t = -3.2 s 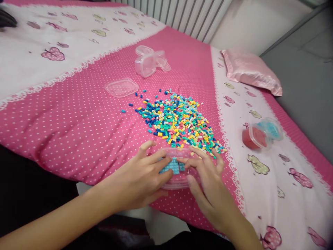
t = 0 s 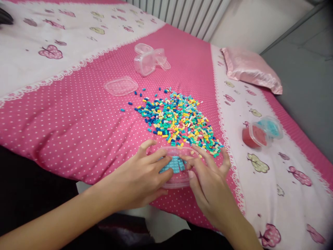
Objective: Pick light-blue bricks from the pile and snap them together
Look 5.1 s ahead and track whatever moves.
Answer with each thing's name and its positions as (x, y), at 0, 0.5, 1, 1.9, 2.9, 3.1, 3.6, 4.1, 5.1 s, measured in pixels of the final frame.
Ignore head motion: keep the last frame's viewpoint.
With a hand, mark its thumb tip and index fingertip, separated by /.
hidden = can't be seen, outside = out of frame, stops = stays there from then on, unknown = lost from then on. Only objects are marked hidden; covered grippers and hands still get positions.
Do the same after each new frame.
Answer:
left hand: (169, 185)/(169, 177) (169, 186)/(168, 177) (175, 202)/(178, 171) (183, 190)/(181, 157) (180, 189)/(180, 159) (181, 189)/(179, 159) (179, 190)/(180, 158) (179, 190)/(181, 158) (180, 183)/(182, 156)
right hand: (191, 172)/(183, 170) (194, 172)/(187, 173) (194, 169)/(186, 159) (198, 166)/(185, 160) (197, 168)/(189, 173) (197, 169)/(188, 175) (197, 168)/(188, 172) (197, 166)/(188, 168) (195, 165)/(185, 157)

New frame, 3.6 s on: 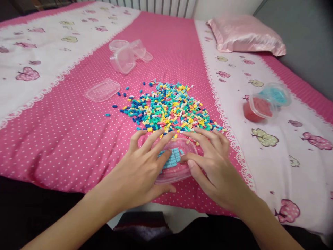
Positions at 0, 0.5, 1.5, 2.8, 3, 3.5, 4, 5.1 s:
left hand: (177, 185)/(173, 153) (177, 185)/(173, 152) (176, 178)/(175, 150) (163, 194)/(168, 155) (154, 193)/(158, 167) (159, 179)/(159, 171) (159, 175)/(164, 169) (148, 161)/(153, 161)
right hand: (189, 159)/(183, 165) (189, 158)/(183, 161) (188, 157)/(178, 150) (197, 154)/(182, 148) (202, 153)/(187, 144) (181, 173)/(171, 164) (178, 174)/(169, 167) (194, 155)/(183, 148)

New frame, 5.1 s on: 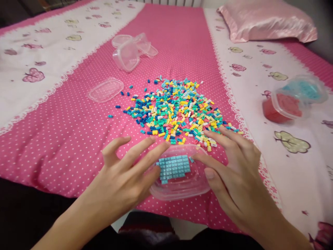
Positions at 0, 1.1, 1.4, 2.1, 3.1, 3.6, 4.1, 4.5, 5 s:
left hand: (153, 170)/(159, 169) (157, 170)/(163, 167) (161, 172)/(160, 171) (166, 178)/(163, 180) (163, 178)/(164, 177) (162, 177)/(161, 178) (165, 178)/(162, 179) (165, 178)/(165, 176) (166, 178)/(163, 178)
right hand: (208, 166)/(194, 156) (187, 189)/(175, 178) (188, 188)/(176, 178) (187, 187)/(177, 179) (189, 188)/(175, 178) (171, 203)/(168, 185) (171, 205)/(162, 184) (173, 203)/(161, 185) (174, 203)/(167, 186)

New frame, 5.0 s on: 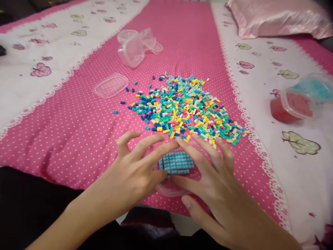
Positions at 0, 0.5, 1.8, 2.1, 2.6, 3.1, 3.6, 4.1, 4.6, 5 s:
left hand: (170, 173)/(167, 173) (170, 174)/(164, 177) (168, 173)/(170, 172) (169, 177)/(172, 161) (163, 170)/(171, 158) (160, 165)/(168, 155) (160, 164)/(168, 152) (161, 164)/(168, 155) (162, 169)/(171, 151) (163, 169)/(173, 149)
right hand: (178, 198)/(171, 182) (180, 194)/(173, 181) (196, 179)/(191, 177) (196, 177)/(183, 166) (194, 181)/(187, 180) (204, 168)/(193, 154) (198, 168)/(186, 155) (195, 168)/(184, 152) (192, 169)/(186, 149) (193, 170)/(185, 151)

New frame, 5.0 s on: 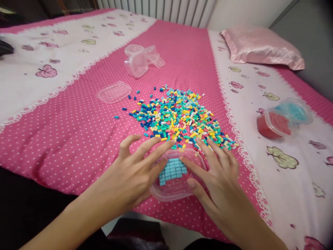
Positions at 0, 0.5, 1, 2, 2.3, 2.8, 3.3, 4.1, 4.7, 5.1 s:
left hand: (159, 176)/(170, 157) (161, 181)/(174, 157) (161, 181)/(176, 157) (160, 188)/(172, 171) (159, 188)/(172, 171) (160, 188)/(170, 170) (161, 188)/(174, 169) (163, 188)/(175, 169) (162, 187)/(175, 169) (161, 187)/(173, 171)
right hand: (187, 177)/(181, 159) (185, 178)/(179, 159) (184, 177)/(177, 157) (187, 176)/(178, 170) (193, 174)/(182, 166) (195, 172)/(183, 166) (193, 172)/(183, 168) (195, 171)/(183, 170) (195, 171)/(181, 169) (200, 170)/(184, 162)

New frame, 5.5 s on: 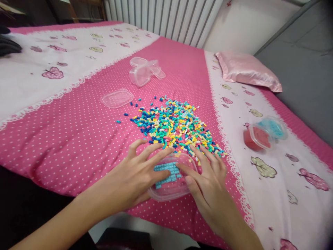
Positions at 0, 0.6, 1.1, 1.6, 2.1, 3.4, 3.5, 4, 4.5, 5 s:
left hand: (156, 190)/(171, 174) (153, 175)/(157, 170) (156, 173)/(151, 174) (158, 170)/(163, 166) (157, 171)/(158, 169) (158, 187)/(160, 183) (153, 198)/(159, 185) (150, 126)/(153, 126) (149, 112)/(146, 105) (168, 110)/(167, 104)
right hand: (186, 175)/(176, 164) (185, 173)/(176, 164) (187, 171)/(175, 164) (187, 171)/(176, 164) (188, 171)/(177, 166) (190, 171)/(180, 168) (189, 171)/(181, 163) (205, 162)/(198, 151) (202, 153)/(201, 142) (198, 152)/(198, 140)

